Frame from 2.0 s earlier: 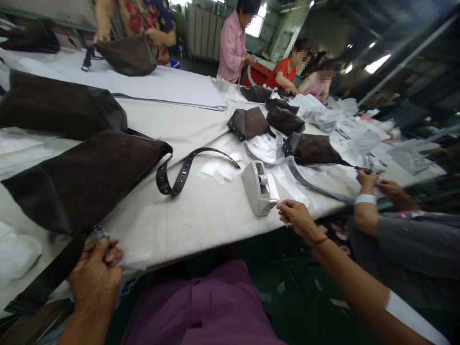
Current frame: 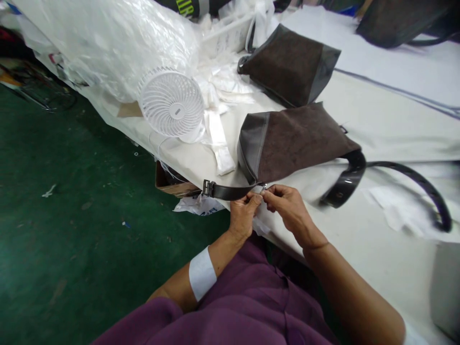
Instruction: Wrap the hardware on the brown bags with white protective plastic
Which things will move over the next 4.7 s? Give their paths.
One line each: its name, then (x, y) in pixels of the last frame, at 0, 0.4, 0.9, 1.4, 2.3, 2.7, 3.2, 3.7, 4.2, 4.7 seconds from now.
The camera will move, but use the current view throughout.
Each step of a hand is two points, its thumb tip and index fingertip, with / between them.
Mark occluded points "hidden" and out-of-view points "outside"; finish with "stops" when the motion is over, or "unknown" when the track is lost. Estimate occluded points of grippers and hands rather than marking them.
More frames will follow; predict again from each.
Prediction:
brown suede bag with black strap: (295, 143) (293, 143) (298, 142) (298, 143) (301, 151) (299, 155) (302, 155) (306, 148) stops
small white plastic wrap: (260, 218) (269, 232) (269, 232) (269, 242) (293, 278) (290, 272) (306, 250) (312, 248) (315, 249) (317, 248)
left hand: (262, 195)/(258, 203) (260, 194)/(258, 201) (261, 194)/(256, 199) (260, 199)/(259, 204) (283, 217)/(277, 221) (290, 218)/(278, 223) (277, 222)/(274, 241) (276, 222)/(281, 209) (282, 228)/(279, 224) (289, 229)/(281, 223)
right hand: (261, 191)/(266, 195) (264, 200)/(265, 198) (282, 198)/(271, 197) (278, 208)/(281, 214) unknown

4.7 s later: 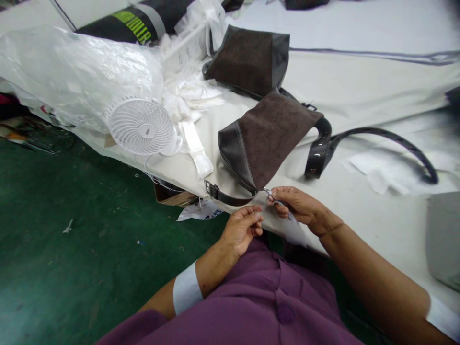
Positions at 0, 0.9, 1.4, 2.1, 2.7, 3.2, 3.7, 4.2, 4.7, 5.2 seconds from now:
brown suede bag with black strap: (266, 137) (278, 137) (276, 143) (279, 135) (280, 135) (273, 135) (270, 135) (266, 148) (254, 149) (254, 145)
small white plastic wrap: (290, 226) (279, 216) (284, 229) (286, 222) (289, 221) (295, 220) (297, 211) (293, 209) (294, 234) (286, 235)
left hand: (263, 215)/(259, 210) (282, 198)/(274, 202) (296, 191)/(299, 177) (283, 188)/(292, 195) (290, 192)/(290, 196) (299, 181)/(298, 185) (306, 185)/(310, 189) (319, 238)/(317, 253) (262, 216)/(257, 205) (264, 206)/(262, 209)
right hand: (271, 195)/(272, 200) (274, 199)/(272, 204) (278, 203)/(276, 210) (290, 204)/(286, 209) (292, 200)/(288, 201) (297, 199)/(293, 199) (301, 202)/(294, 204) (296, 201)/(296, 205) (280, 201)/(283, 203) (275, 202)/(278, 203)

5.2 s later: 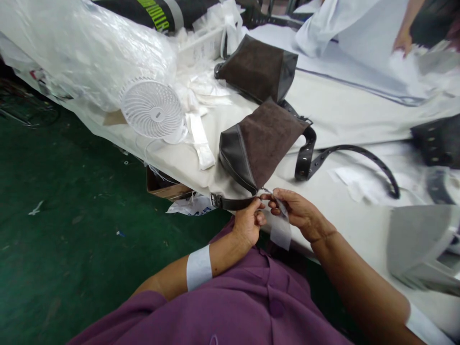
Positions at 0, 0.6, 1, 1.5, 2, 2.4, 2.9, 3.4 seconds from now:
small white plastic wrap: (279, 226) (282, 229) (271, 218) (269, 215) (270, 218) (269, 222) (271, 217) (272, 226)
right hand: (272, 196)/(275, 198) (268, 197)/(272, 202) (270, 198)/(272, 203) (271, 199)/(267, 203) (274, 199)/(270, 200) (270, 201)/(268, 202) (274, 195)/(272, 194) (263, 196)/(266, 201)

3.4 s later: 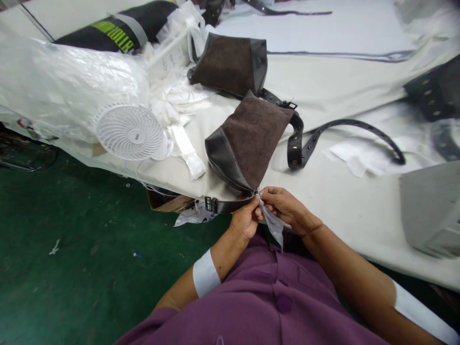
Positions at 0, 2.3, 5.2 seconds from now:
brown suede bag with black strap: (247, 140) (250, 100) hidden
right hand: (257, 194)/(263, 199) (420, 130)/(401, 133) outside

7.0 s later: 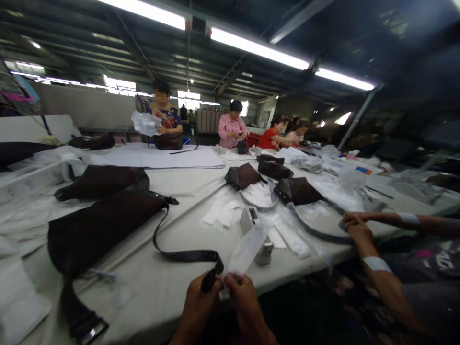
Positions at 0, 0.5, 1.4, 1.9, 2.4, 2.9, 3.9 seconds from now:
brown suede bag with black strap: (101, 226) (125, 230) (134, 223) (125, 224) (122, 223) (114, 221) (127, 222)
long translucent plastic sleeve: (246, 251) (258, 250) (261, 248) (260, 249) (253, 253) (263, 252) (271, 246)
left hand: (225, 276)/(224, 283) (223, 265)/(223, 269) (225, 291)/(224, 299) (232, 299)/(230, 308) (228, 291)/(228, 298) (236, 303)/(243, 269) (252, 275)/(250, 270)
right hand: (225, 272)/(223, 276) (250, 266)/(253, 274) (245, 276)/(244, 285) (249, 272)/(246, 287) (236, 279)/(235, 287) (249, 277)/(244, 280) (265, 251)/(258, 256)

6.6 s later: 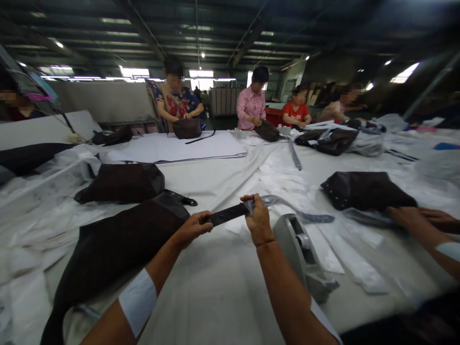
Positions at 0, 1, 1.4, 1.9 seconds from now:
long translucent plastic sleeve: (270, 200) (257, 205) (258, 207) (259, 209)
left hand: (217, 228)/(217, 227) (221, 226)/(220, 228) (241, 211)/(239, 215) (223, 224)/(225, 219)

